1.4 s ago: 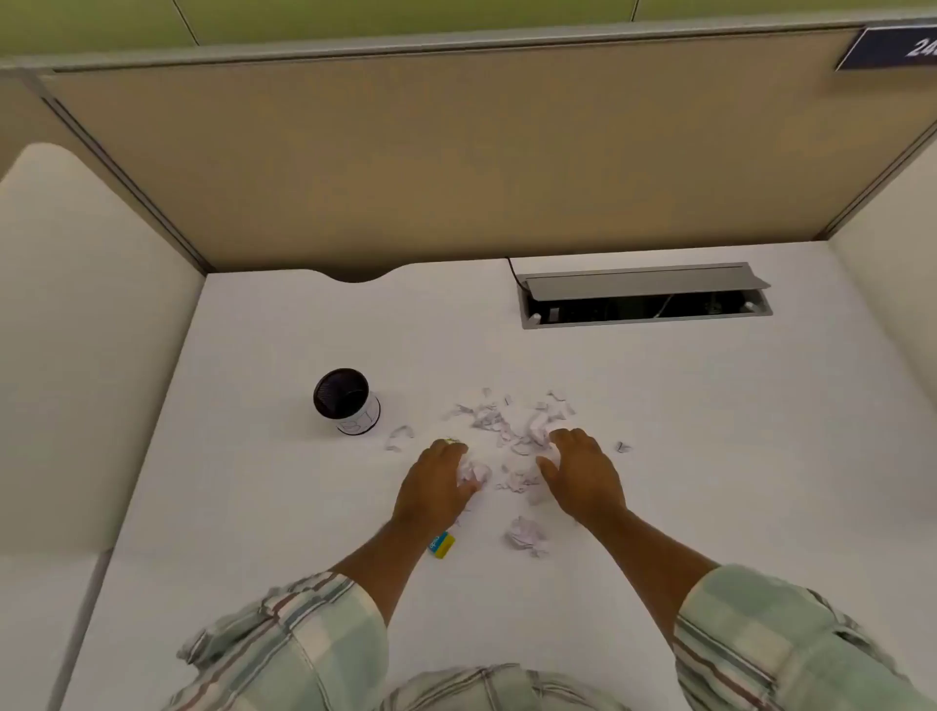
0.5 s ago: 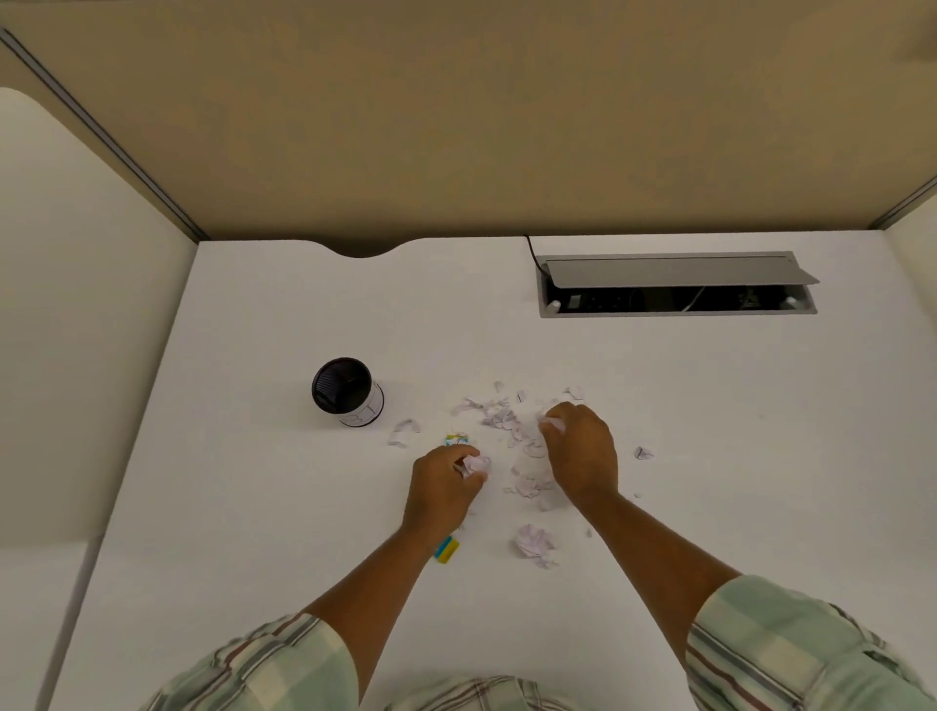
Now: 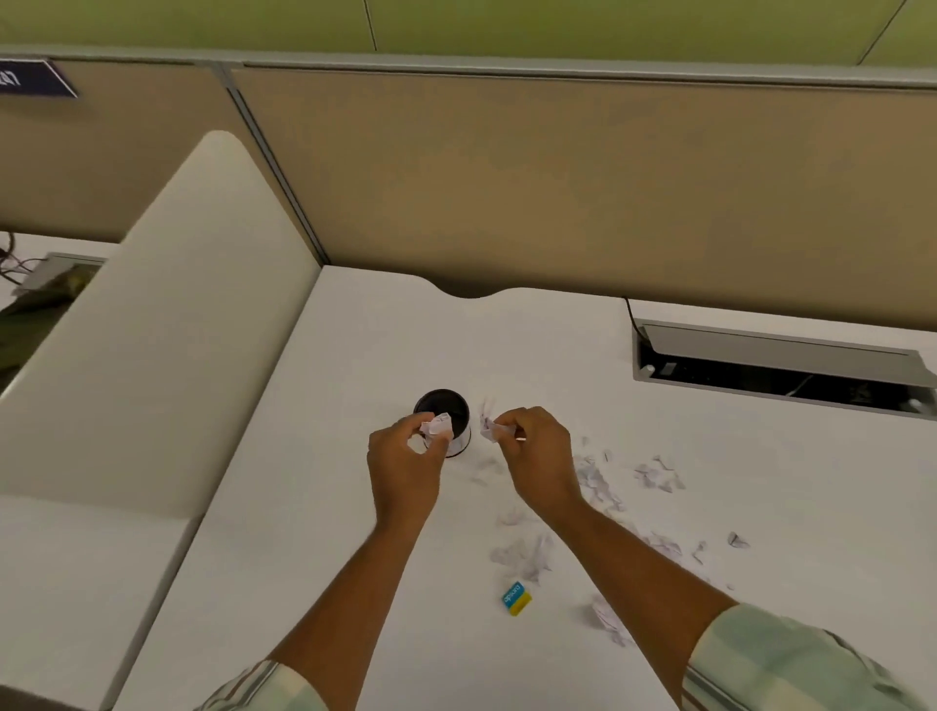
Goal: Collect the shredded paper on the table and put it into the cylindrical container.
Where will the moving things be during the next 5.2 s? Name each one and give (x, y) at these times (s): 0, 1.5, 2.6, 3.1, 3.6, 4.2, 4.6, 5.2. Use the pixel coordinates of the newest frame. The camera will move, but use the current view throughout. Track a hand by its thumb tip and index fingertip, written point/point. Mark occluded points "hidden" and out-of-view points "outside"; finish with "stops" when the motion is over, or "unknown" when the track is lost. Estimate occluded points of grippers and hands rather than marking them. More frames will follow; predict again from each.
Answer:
shredded white paper: (463, 425) (441, 418) (626, 531) (642, 563) (583, 544) (559, 539) (560, 538) (454, 431)
left hand: (446, 431)/(434, 418) (427, 426)/(424, 407) (577, 557)/(563, 510) (649, 655)/(629, 580) (563, 575)/(567, 563) (545, 554)/(542, 542) (521, 544)/(523, 559) (439, 435)/(435, 441)
right hand: (496, 425)/(496, 434) (473, 435)/(453, 417) (713, 570)/(721, 549) (641, 588)/(672, 533) (598, 562)/(603, 518) (594, 567)/(581, 548) (599, 544)/(589, 538) (478, 430)/(474, 424)

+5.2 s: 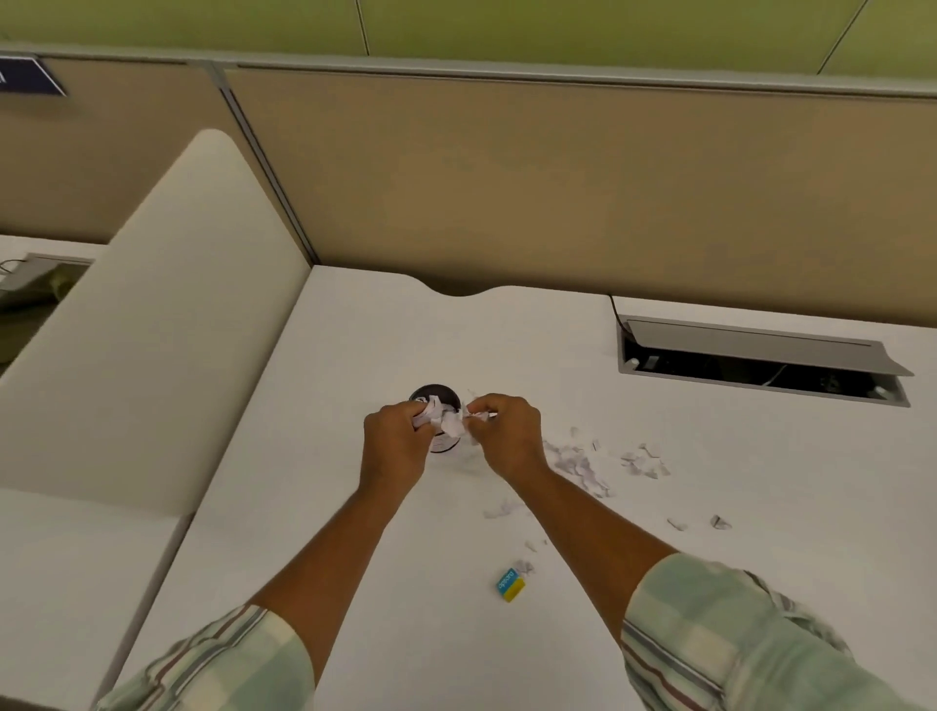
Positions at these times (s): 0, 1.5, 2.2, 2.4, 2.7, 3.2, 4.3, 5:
shredded white paper: (448, 419) (437, 391) (430, 400) (424, 402) (425, 402) (429, 404) (570, 467) (541, 474)
left hand: (433, 424)/(430, 430) (437, 393)/(429, 404) (437, 414)/(422, 388) (431, 416)/(413, 389) (420, 419)/(407, 388) (415, 421)/(405, 391) (501, 497)/(488, 459) (510, 503)/(503, 468)
right hand: (471, 419)/(468, 413) (472, 395)/(464, 388) (455, 420)/(444, 413) (435, 446)/(433, 409) (422, 451)/(421, 405) (430, 437)/(420, 407) (632, 456)/(652, 452) (567, 471)/(556, 452)

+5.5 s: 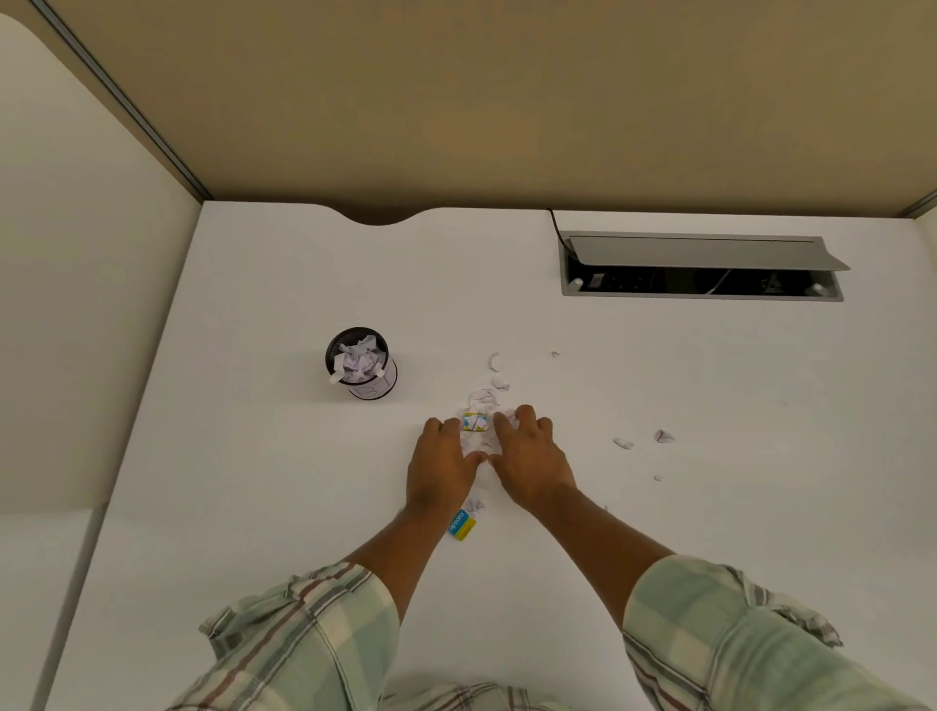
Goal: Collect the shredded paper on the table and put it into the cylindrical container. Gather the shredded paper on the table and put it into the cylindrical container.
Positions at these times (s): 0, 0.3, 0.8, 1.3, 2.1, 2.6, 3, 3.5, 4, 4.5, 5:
shredded white paper: (480, 432) (482, 434) (486, 433) (431, 383) (361, 354) (363, 357) (496, 437) (496, 437) (496, 437) (499, 463) (531, 477)
left hand: (485, 449)/(462, 428) (468, 440)/(461, 436) (445, 451)/(448, 456) (381, 390)/(387, 394) (333, 364)/(341, 365) (325, 351)/(338, 347) (326, 347)/(341, 351) (319, 334)/(336, 340) (336, 334)/(344, 337) (448, 414)/(449, 399) (474, 451)/(464, 413)
right hand: (494, 453)/(498, 420) (496, 441)/(496, 432) (521, 445)/(514, 446) (432, 384)/(441, 386) (378, 347)/(369, 345) (382, 353)/(368, 343) (395, 334)/(392, 341) (538, 336)/(528, 323) (500, 371)/(497, 347) (519, 441)/(495, 408) (555, 419)/(547, 384)

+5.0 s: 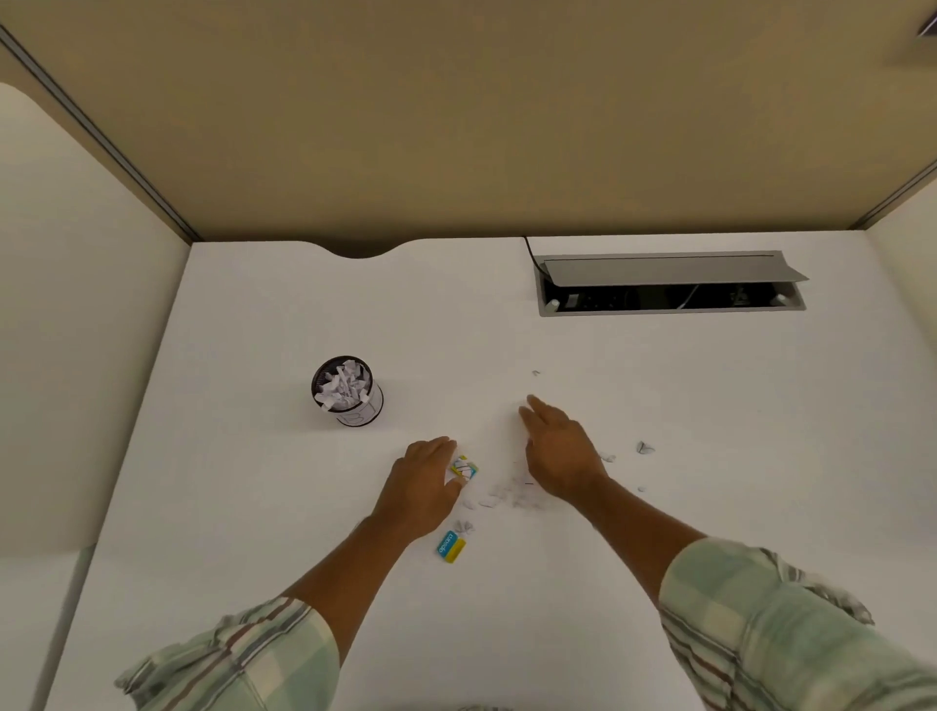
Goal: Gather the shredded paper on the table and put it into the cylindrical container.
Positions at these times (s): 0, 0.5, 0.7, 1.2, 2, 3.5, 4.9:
shredded white paper: (520, 494) (520, 494) (503, 491) (515, 498) (510, 502) (482, 499) (433, 454)
left hand: (460, 471)/(449, 434) (451, 485)/(434, 439) (459, 501)/(440, 453) (473, 546)/(454, 493) (480, 521)/(455, 472) (468, 535)/(460, 504) (430, 462)/(429, 461)
right hand: (538, 435)/(529, 402) (533, 426)/(534, 392) (533, 491)/(530, 445) (608, 476)/(627, 439) (543, 527)/(557, 478) (488, 521)/(514, 471) (451, 460)/(445, 463)

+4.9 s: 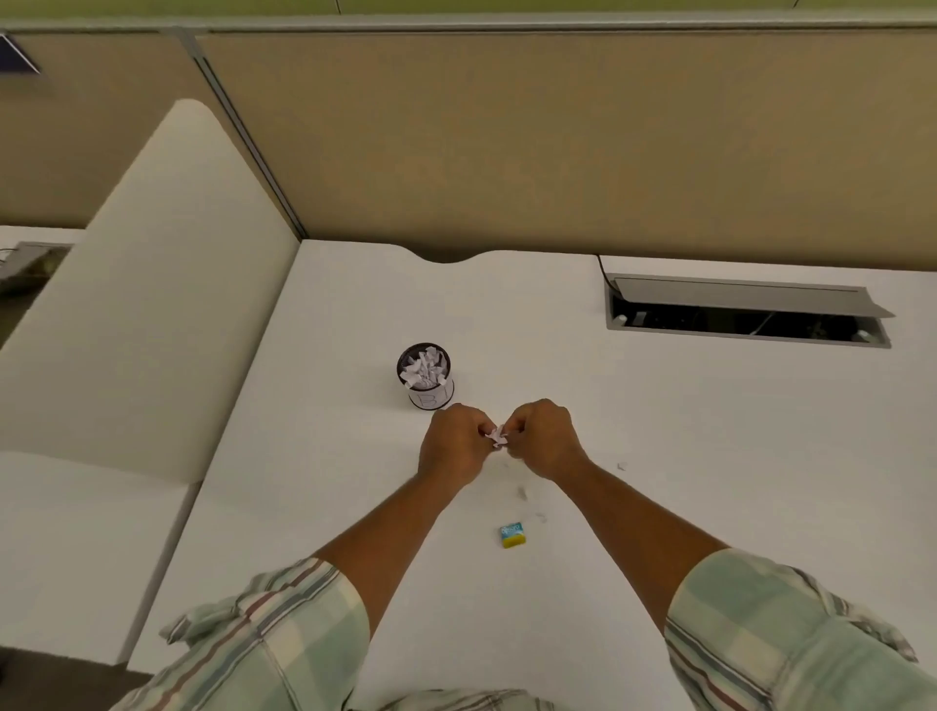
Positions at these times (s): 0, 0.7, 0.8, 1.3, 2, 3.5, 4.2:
shredded white paper: (498, 437) (422, 361) stops
small blue and yellow package: (511, 534) (511, 534) (511, 534) (511, 534) (511, 534) (511, 534) (481, 514)
left hand: (496, 442)/(495, 441) (404, 362)/(414, 361) (400, 365)/(411, 361) (395, 354)/(406, 355) (465, 397)/(462, 404) (529, 527)/(515, 485) (501, 525)/(487, 477)
right hand: (515, 442)/(510, 444) (433, 356)/(435, 358) (437, 357)/(436, 360) (457, 351)/(442, 354) (607, 423)/(595, 422) (575, 488)/(565, 478) (565, 503)/(545, 476)

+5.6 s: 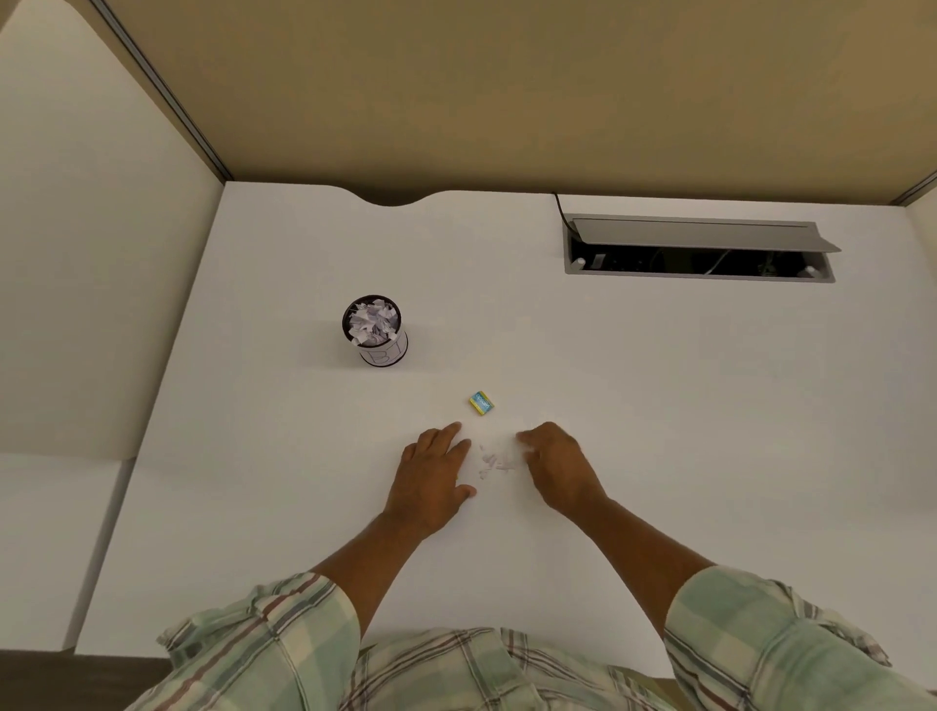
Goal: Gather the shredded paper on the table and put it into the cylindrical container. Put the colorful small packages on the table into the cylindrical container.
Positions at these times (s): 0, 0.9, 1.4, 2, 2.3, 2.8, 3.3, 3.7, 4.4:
left hand: (474, 485)/(464, 439) (404, 452)/(401, 430) (417, 503)/(411, 431) (413, 520)/(412, 431) (412, 519)/(406, 424) (410, 517)/(404, 425) (410, 519)/(404, 425) (424, 512)/(409, 425) (451, 482)/(443, 462)
right hand: (535, 454)/(521, 450) (473, 469)/(471, 443) (505, 484)/(490, 478) (497, 450)/(488, 445) (450, 379)/(453, 371) (391, 311)/(375, 317) (391, 314)/(375, 315) (441, 353)/(445, 359) (487, 412)/(490, 396)

